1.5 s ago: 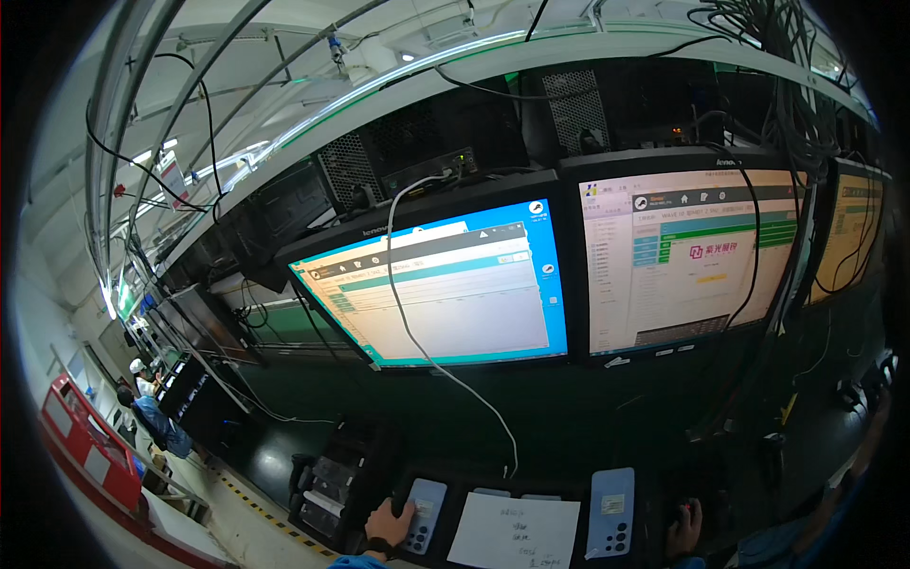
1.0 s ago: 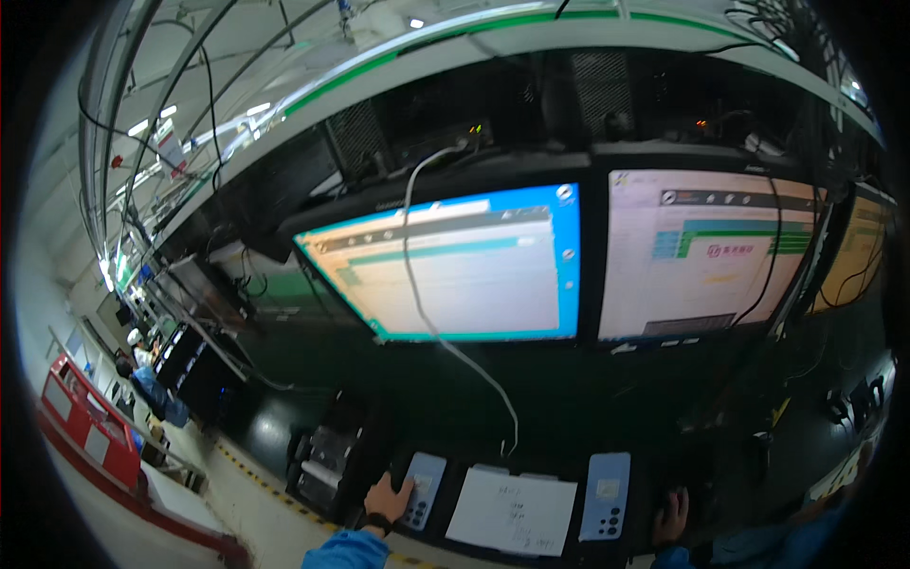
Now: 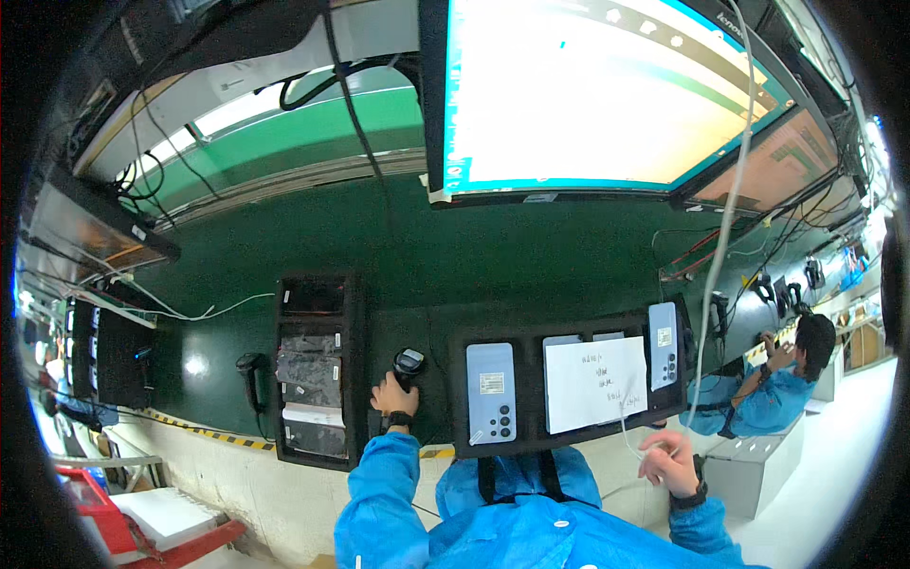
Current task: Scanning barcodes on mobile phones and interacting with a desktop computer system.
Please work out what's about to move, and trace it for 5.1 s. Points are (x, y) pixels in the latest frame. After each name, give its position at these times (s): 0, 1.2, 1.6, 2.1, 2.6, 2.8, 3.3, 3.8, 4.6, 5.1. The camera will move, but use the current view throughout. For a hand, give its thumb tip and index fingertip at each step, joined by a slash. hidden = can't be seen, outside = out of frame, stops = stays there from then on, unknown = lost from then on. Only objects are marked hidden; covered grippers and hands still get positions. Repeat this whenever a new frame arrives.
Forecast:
black barcode scanner: (407, 367) (400, 441) (458, 425) (466, 415) (450, 408) (381, 387) (406, 372) stops
white USB cable: (728, 220) (670, 250) (650, 200) (650, 189) (632, 179) (626, 184) (652, 190) (676, 245) (662, 188) (662, 188)
light blue smartphone: (491, 393) (491, 393) (491, 393) (491, 393) (491, 393) (484, 394) (490, 412) (501, 421) (491, 348) (491, 348)
white handwritten paper sheet: (596, 383) (596, 383) (596, 383) (596, 383) (596, 383) (596, 383) (596, 383) (596, 383) (585, 387) (481, 414)
left hand: (411, 390)/(389, 374) (418, 468)/(406, 466) (471, 454)/(463, 453) (472, 438)/(464, 440) (449, 433)/(443, 431) (394, 407)/(380, 392) (483, 404)/(479, 381) (497, 413)/(492, 393) (560, 389)/(549, 357) (470, 424)/(454, 402)
right hand: (652, 453)/(642, 448) (555, 414)/(530, 423) (506, 365)/(494, 356) (506, 349)/(490, 355) (487, 350)/(489, 358) (470, 366)/(494, 356) (522, 366)/(512, 377) (509, 398)/(506, 390) (627, 300)/(628, 307) (666, 308)/(660, 312)

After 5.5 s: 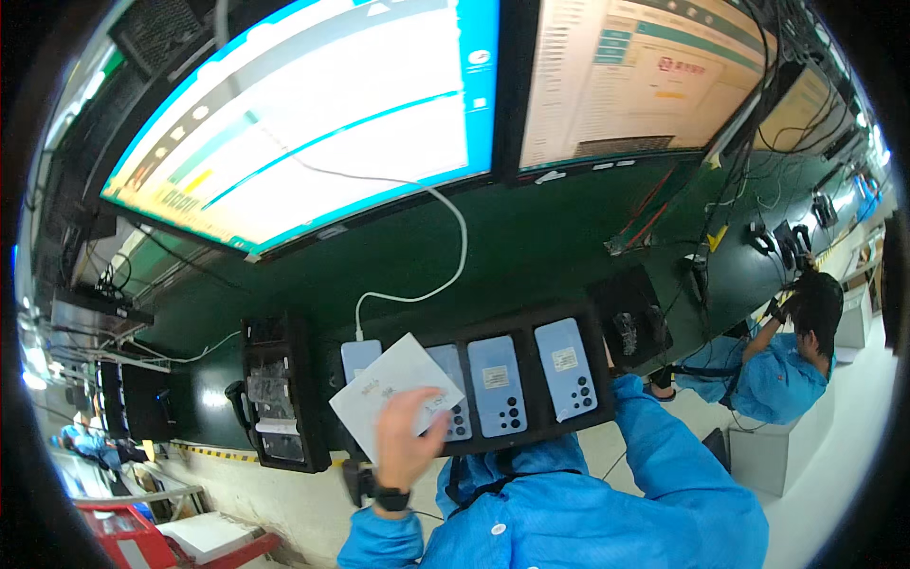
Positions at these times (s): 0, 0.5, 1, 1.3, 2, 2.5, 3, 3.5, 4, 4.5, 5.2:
black barcode scanner: (626, 333) (562, 400) (577, 379) (608, 311) (620, 331) (620, 331) (620, 331) hidden hidden hidden hidden
light blue smartphone: (496, 385) (496, 385) (496, 385) (501, 386) (503, 399) (500, 410) (500, 366) (486, 377) (486, 377) (486, 377) hidden
black USB cable: hidden hidden hidden hidden (546, 298) (511, 327) hidden hidden hidden hidden hidden
black computer mouse: hidden hidden hidden hidden hidden hidden hidden hidden hidden (80, 206) (189, 87)
left hand: (438, 418)/(431, 395) (489, 420)/(487, 391) (492, 410)/(489, 385) (501, 399)/(489, 377) (506, 400)/(499, 380) (511, 411)/(510, 390) (493, 359)/(479, 341) (425, 474)/(425, 464) (325, 547)/(328, 544) (299, 505)/(303, 503) (291, 503)/(297, 500)
right hand: (584, 345)/(587, 341) (564, 405)/(565, 384) (572, 386)/(576, 367) (598, 324)/(613, 322) (533, 349)/(530, 352) (510, 389)/(511, 380) (528, 376)/(528, 346) (466, 474)/(460, 461) (312, 524)/(312, 509) (115, 271)/(103, 252) (189, 96)/(195, 67)

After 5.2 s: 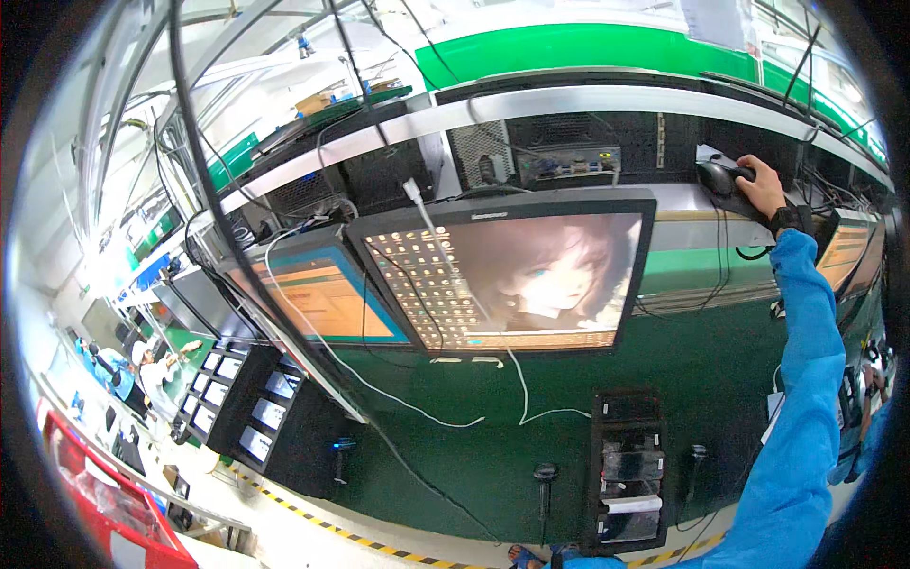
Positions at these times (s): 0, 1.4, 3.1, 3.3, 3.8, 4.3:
black computer mouse: (745, 174) (760, 170) stops

